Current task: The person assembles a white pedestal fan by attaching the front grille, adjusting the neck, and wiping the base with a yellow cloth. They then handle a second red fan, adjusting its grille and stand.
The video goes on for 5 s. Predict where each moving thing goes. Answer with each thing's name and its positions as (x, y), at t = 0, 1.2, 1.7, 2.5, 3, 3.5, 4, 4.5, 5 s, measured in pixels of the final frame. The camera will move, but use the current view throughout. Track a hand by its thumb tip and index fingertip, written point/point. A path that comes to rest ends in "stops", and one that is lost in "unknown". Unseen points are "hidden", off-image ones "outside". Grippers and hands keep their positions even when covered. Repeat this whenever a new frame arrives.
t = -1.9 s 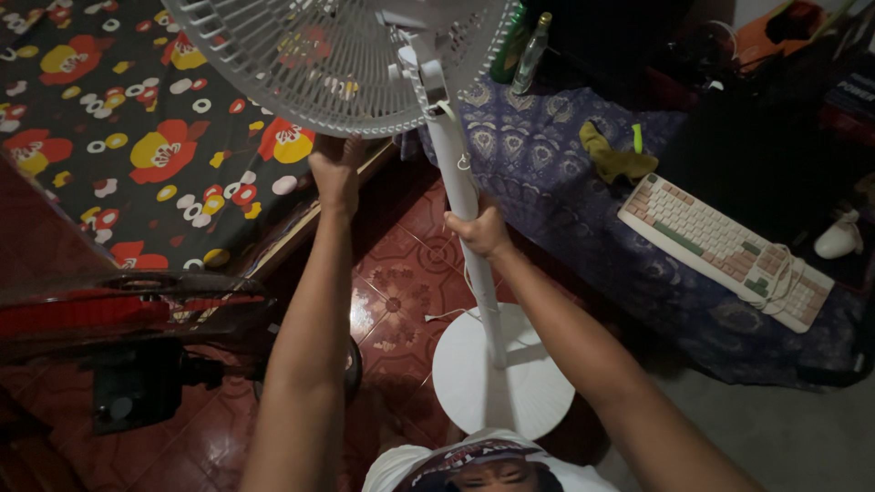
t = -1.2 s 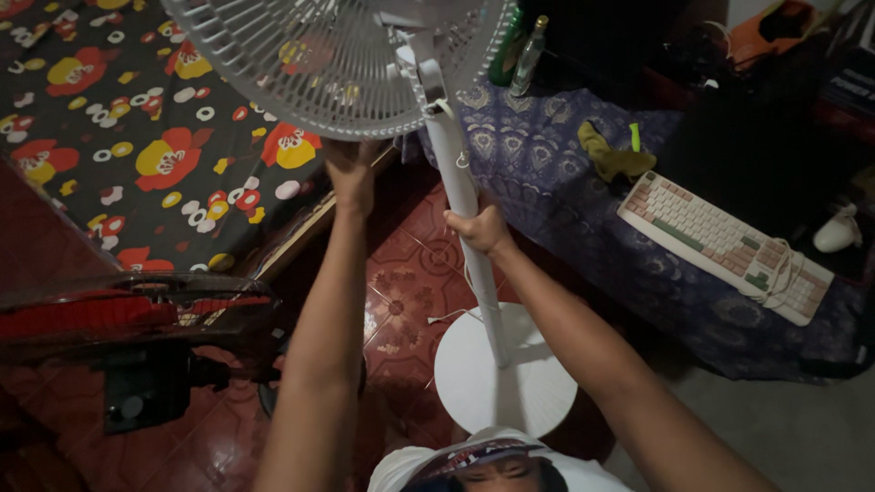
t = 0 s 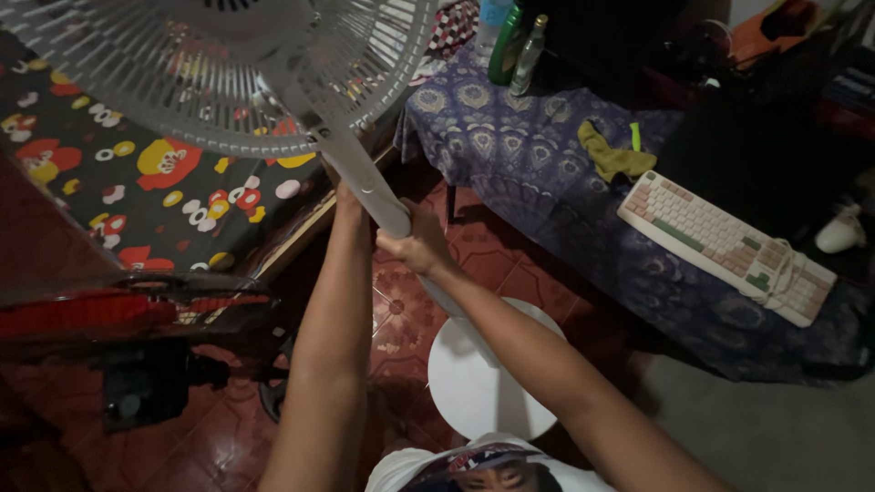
white pedestal fan: (332, 141) (402, 157) (408, 161) (422, 174) (421, 179) (425, 190) (424, 200) (425, 213) (431, 215)
left hand: (364, 122)/(352, 121) (240, 168)/(238, 147) (225, 174)/(227, 160) (198, 174)/(184, 143) (145, 130)/(155, 102) (140, 117)/(144, 80) (143, 117)/(148, 82) (136, 94)/(156, 72) (149, 41)/(177, 53)
right hand: (378, 235)/(385, 216) (418, 256)/(424, 246) (423, 257)/(426, 241) (431, 262)/(435, 250) (429, 261)/(434, 255) (432, 265)/(435, 251) (433, 269)/(440, 252) (436, 273)/(445, 257) (438, 272)/(448, 260)

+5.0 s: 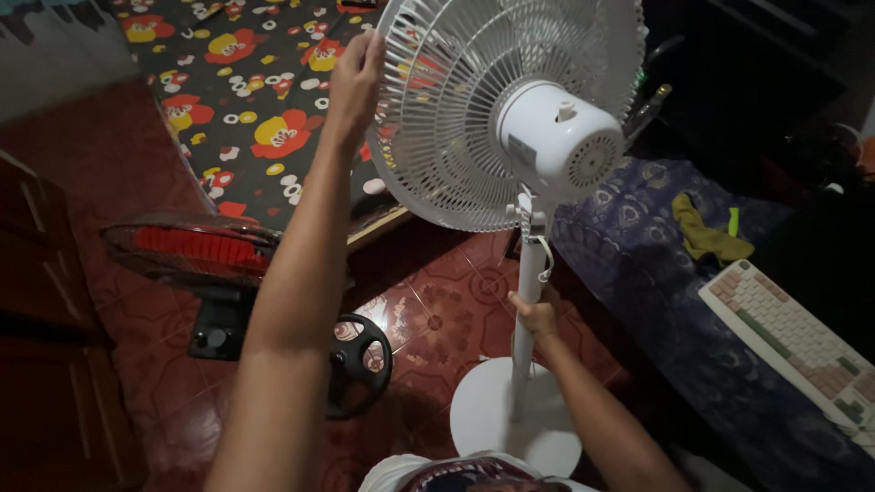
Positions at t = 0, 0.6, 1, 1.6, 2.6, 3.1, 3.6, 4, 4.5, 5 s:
white pedestal fan: (533, 235) (520, 243) (540, 208) (544, 115) (525, 110) (486, 115) (488, 117) (491, 119) (491, 113) (498, 118)
left hand: (375, 36)/(384, 50) (377, 13)/(384, 32) (361, 34)/(382, 21) (428, 109)/(433, 99) (456, 112)/(444, 93) (479, 122)/(478, 99) (480, 117)/(480, 99) (492, 131)/(493, 117) (481, 129)/(478, 115) (468, 129)/(505, 131)
right hand: (513, 294)/(523, 286) (508, 300)/(517, 285) (521, 276)/(530, 267) (505, 212)/(508, 215) (497, 210)/(503, 217) (478, 208)/(487, 191) (483, 206)/(490, 190) (484, 205)/(492, 192) (484, 201)/(495, 188) (488, 201)/(498, 189)

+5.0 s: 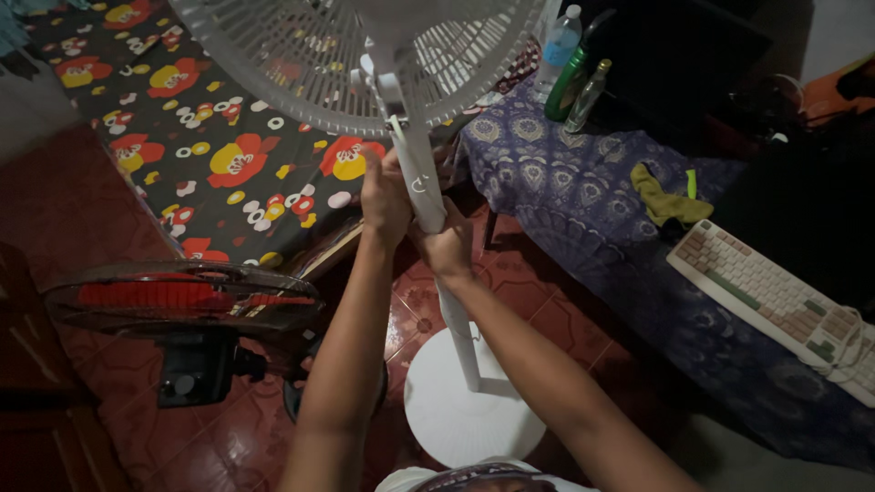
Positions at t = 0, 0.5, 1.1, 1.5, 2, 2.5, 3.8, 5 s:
white pedestal fan: (407, 128) (392, 137) (399, 135) (396, 135) (383, 137) (383, 141) (366, 176) (407, 175)
left hand: (375, 147)/(419, 141) (391, 147)/(407, 161) (401, 146)/(420, 162) (396, 147)/(419, 162) (382, 151)/(413, 176) (384, 150)/(414, 170) (361, 192)/(392, 203) (400, 192)/(429, 199)
right hand: (413, 218)/(423, 202) (459, 188)/(461, 166) (492, 104)/(496, 55) (498, 92)/(497, 55) (477, 114)/(502, 51) (475, 112)/(490, 57) (517, 125)/(520, 64) (539, 137)/(539, 101)

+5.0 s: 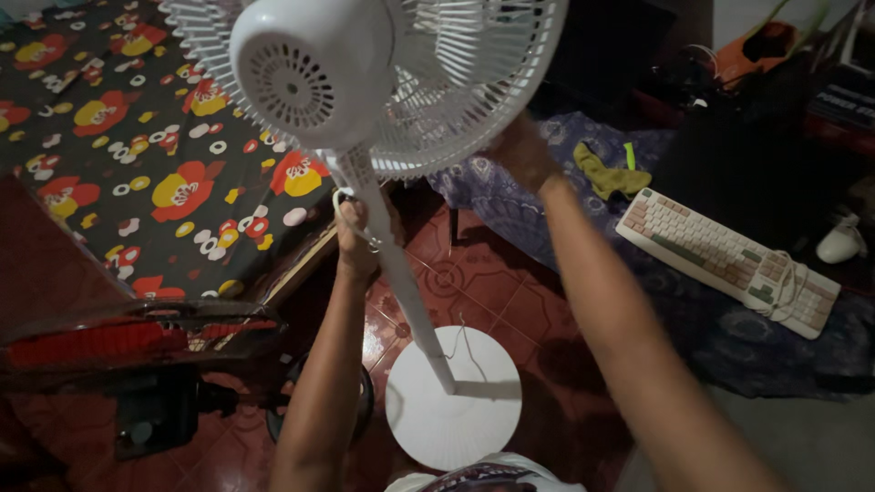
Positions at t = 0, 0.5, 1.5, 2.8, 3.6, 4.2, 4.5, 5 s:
white pedestal fan: (358, 184) (374, 188) (407, 198) (371, 223) (353, 196) (372, 211) (378, 221) (383, 233)
left hand: (352, 204)/(384, 206) (369, 210)/(397, 208) (409, 220)/(416, 224) (392, 239)/(396, 222) (382, 235)/(383, 214) (399, 266)/(392, 244) (360, 242)/(328, 225) (353, 238)/(340, 226)
right hand: (483, 130)/(480, 93) (466, 151)/(466, 128) (439, 191)/(429, 180) (424, 252)/(423, 246) (353, 211)/(364, 207) (375, 237)/(385, 236) (388, 251)/(396, 246) (393, 257)/(404, 246)

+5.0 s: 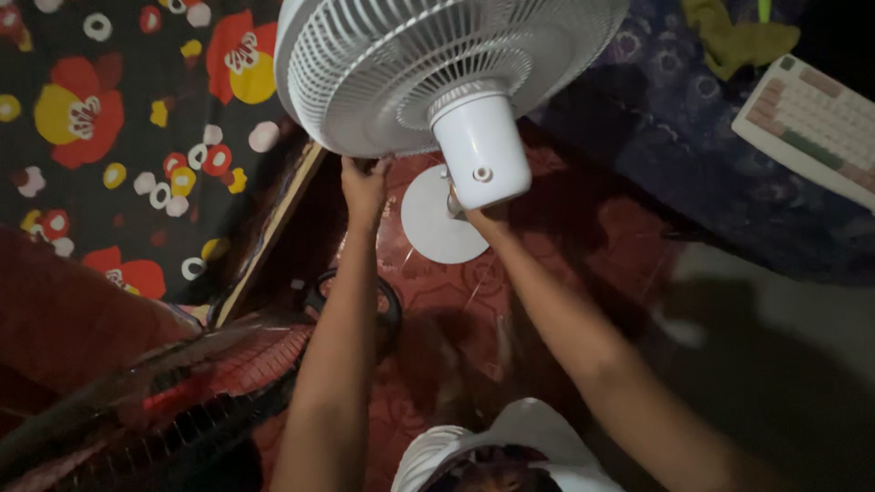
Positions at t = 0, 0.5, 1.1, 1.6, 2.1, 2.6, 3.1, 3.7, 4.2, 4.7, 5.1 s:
white pedestal fan: (465, 164) (464, 139) (445, 134) (447, 99) (447, 99) (447, 99) (408, 101) (407, 87) (399, 110) (410, 96) (410, 101)
yellow cloth: (736, 38) (736, 38) (725, 51) outside (675, 152) (524, 72) (399, 61) (393, 50) (394, 74) (412, 48) (440, 69)
left hand: (390, 157)/(365, 140) (414, 186)/(380, 167) (445, 183)/(427, 180) (407, 206)/(359, 213) (587, 191)/(554, 145) (460, 152)/(437, 137) (373, 87)/(393, 92) (388, 82)/(378, 69) (386, 84)/(384, 96) (404, 82)/(385, 69) (401, 51)/(390, 33)
right hand: (449, 178)/(459, 161) (451, 197)/(456, 167) (716, 78)/(735, 40) outside (663, 160)/(656, 141) (586, 26)/(574, 11) (381, 75)/(448, 43) (400, 79)/(392, 30) (389, 71)/(405, 85) (412, 70)/(424, 75) (457, 89)/(446, 70)

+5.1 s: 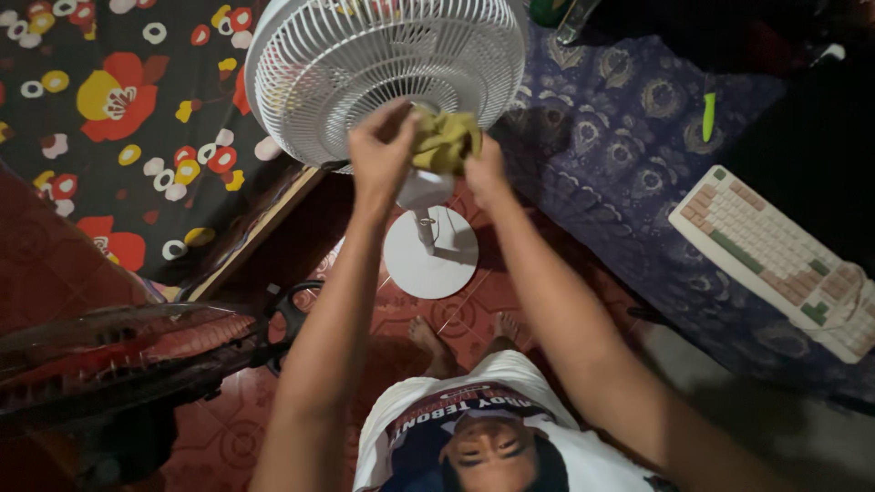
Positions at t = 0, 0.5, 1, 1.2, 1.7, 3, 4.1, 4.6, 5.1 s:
white pedestal fan: (421, 157) (447, 151) (445, 157) (442, 162) (451, 165) (390, 168) (306, 123) (379, 151) (394, 182)
yellow cloth: (442, 139) (556, 118) (481, 160) (453, 207) (503, 240) hidden hidden (564, 309) (527, 319)
left hand: (413, 122)/(407, 106) (403, 135)/(409, 142) (430, 135)/(434, 140) (440, 144)/(428, 138) (438, 163)/(407, 149) (430, 209)/(425, 204) (377, 156)/(365, 141) (405, 180)/(388, 164) (420, 201)/(409, 191)
right hand: (466, 153)/(459, 136) (556, 135)/(553, 106) (493, 153)/(482, 137) (463, 174)/(452, 178) (507, 232)/(520, 219) (498, 264)/(483, 234) (561, 282)/(558, 275) (547, 283)/(556, 285) (492, 283)/(495, 278)

